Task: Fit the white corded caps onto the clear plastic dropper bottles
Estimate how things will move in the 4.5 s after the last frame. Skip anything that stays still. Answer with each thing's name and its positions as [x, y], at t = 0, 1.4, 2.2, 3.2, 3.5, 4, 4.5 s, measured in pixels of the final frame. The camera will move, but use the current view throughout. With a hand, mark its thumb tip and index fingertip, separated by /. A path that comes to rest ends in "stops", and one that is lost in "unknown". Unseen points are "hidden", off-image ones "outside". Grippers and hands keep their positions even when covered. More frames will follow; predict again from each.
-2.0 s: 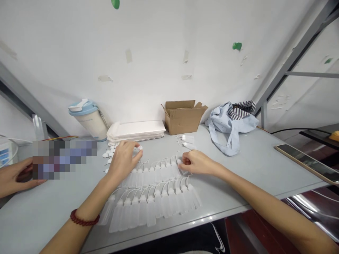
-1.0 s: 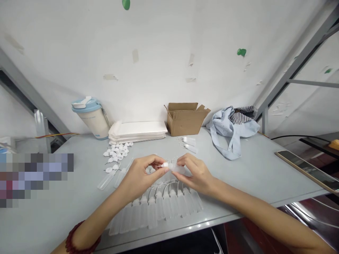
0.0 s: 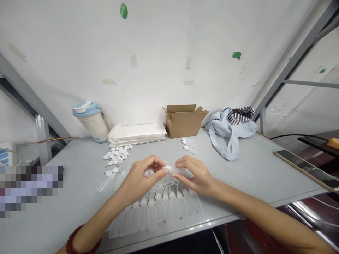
clear plastic dropper bottle: [177, 171] [177, 174] [177, 174] [179, 175] [179, 174] [180, 169] [183, 161]
white dropper cap: [167, 169] [168, 175] [169, 174] [170, 177] [169, 175] [171, 173] [175, 163]
left hand: [167, 169]/[164, 171] [172, 175]/[169, 184] [172, 174]/[167, 190] [173, 179]/[170, 187] [172, 174]/[171, 187] [171, 176]/[167, 183] [159, 166]/[156, 173]
right hand: [174, 175]/[175, 170] [177, 174]/[174, 172] [177, 174]/[174, 172] [174, 174]/[177, 178] [175, 179]/[173, 173] [175, 173]/[175, 172] [179, 160]/[182, 163]

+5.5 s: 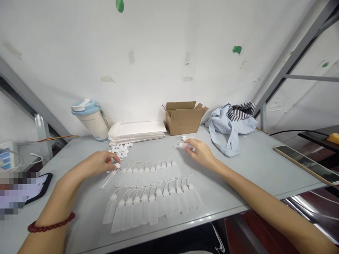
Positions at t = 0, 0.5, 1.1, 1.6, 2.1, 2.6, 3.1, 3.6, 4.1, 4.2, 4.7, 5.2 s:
clear plastic dropper bottle: [175, 169] [175, 169] [175, 169] [175, 169] [178, 167] [181, 160] [176, 169] [174, 172] stops
white dropper cap: [117, 166] [120, 164] [116, 165] [137, 155] [159, 164] [161, 168] [160, 159] [166, 169] [164, 167] [164, 168] [165, 170] [166, 170]
left hand: [117, 165]/[119, 166] [120, 164]/[118, 169] [116, 167]/[108, 171] [137, 157]/[135, 157] [155, 164]/[161, 164] [159, 167]/[164, 169] [162, 161]/[161, 157] [166, 171]/[167, 169] [166, 167]/[165, 168] [166, 167]/[167, 168] [164, 169]/[170, 169] [165, 170]/[170, 170]
right hand: [186, 147]/[184, 144] [186, 148]/[184, 145] [186, 150]/[184, 148] [180, 163]/[182, 167] [178, 166]/[182, 168] [179, 160]/[181, 160] [175, 173]/[173, 168] [173, 174]/[169, 170] [173, 175]/[167, 169] [173, 174]/[167, 169] [174, 172]/[172, 167] [174, 172]/[173, 167]

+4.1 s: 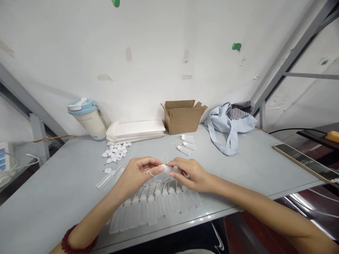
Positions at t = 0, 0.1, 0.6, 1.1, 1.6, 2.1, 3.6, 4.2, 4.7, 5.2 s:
white dropper cap: [163, 167] [163, 168] [163, 170] [165, 170] [164, 168] [165, 170] [163, 169] [163, 175] [163, 175] [167, 177]
left hand: [164, 167]/[164, 168] [164, 167]/[165, 168] [163, 169]/[168, 168] [164, 170]/[168, 170] [166, 170]/[166, 172] [166, 167]/[163, 179] [164, 172]/[167, 175] [165, 176]/[161, 187] [168, 177]/[164, 184] [168, 178]/[161, 186]
right hand: [172, 175]/[166, 169] [172, 174]/[166, 169] [172, 172]/[171, 166] [173, 172]/[172, 167] [173, 170]/[168, 166] [172, 170]/[172, 168] [174, 164]/[172, 173] [174, 175]/[170, 169] [175, 174]/[169, 170] [174, 169]/[171, 174]

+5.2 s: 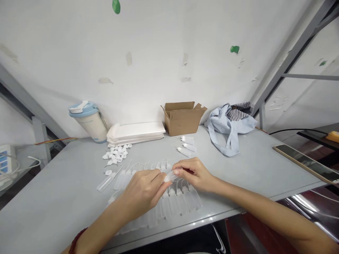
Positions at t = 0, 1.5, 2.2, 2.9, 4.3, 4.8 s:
clear plastic dropper bottle: [173, 175] [192, 147] stops
white dropper cap: [167, 179] [185, 146] stops
clear plastic dropper bottle: hidden [171, 172] [171, 172] [171, 172] [174, 164] [170, 163]
white dropper cap: hidden hidden [108, 178] [112, 172] [146, 166] [150, 167]
clear plastic dropper bottle: [104, 183] [104, 183] [108, 189] stops
right hand: [174, 171]/[171, 177] [190, 144]/[192, 143] [189, 145]/[191, 142] [189, 145]/[191, 140] [175, 166]/[179, 167] [172, 167]/[172, 167]

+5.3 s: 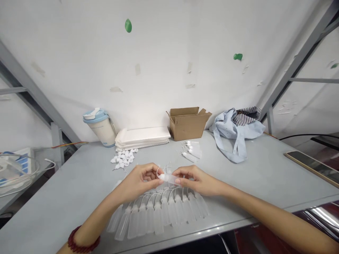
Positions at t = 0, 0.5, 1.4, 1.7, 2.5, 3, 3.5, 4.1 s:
clear plastic dropper bottle: [172, 179] [173, 179] [176, 175] [177, 173] [176, 177] [175, 175] [180, 165] [193, 148]
white dropper cap: [162, 177] [164, 180] [165, 176] [167, 175] [170, 183] [169, 181] [173, 167] [186, 148]
left hand: [164, 180]/[163, 179] [167, 180]/[162, 187] [168, 180]/[165, 180] [168, 176]/[169, 183] [171, 183]/[173, 189] [169, 181]/[168, 186] [157, 170]/[155, 171] [126, 161]/[125, 162]
right hand: [174, 180]/[170, 183] [177, 177]/[174, 177] [179, 176]/[173, 176] [181, 174]/[176, 171] [182, 168]/[177, 177] [181, 171]/[176, 172] [185, 158]/[184, 164] [193, 149]/[194, 147]

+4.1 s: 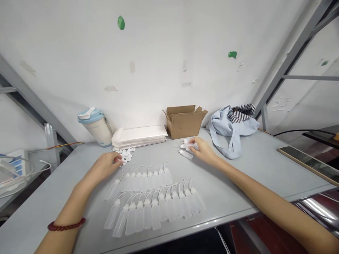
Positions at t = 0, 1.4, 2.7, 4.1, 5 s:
clear plastic dropper bottle: [167, 176] [172, 169] [168, 175] [173, 170] [172, 171]
white dropper cap: [121, 162] [143, 163] [161, 170] [164, 173] [163, 173]
left hand: [123, 160]/[122, 161] [144, 162]/[143, 164] [162, 170]/[162, 173] [168, 176]/[167, 179] [166, 173]/[160, 189]
right hand: [189, 146]/[190, 144] [171, 173]/[170, 172] [172, 177]/[172, 186] [172, 167]/[171, 173] [175, 175]/[168, 168]

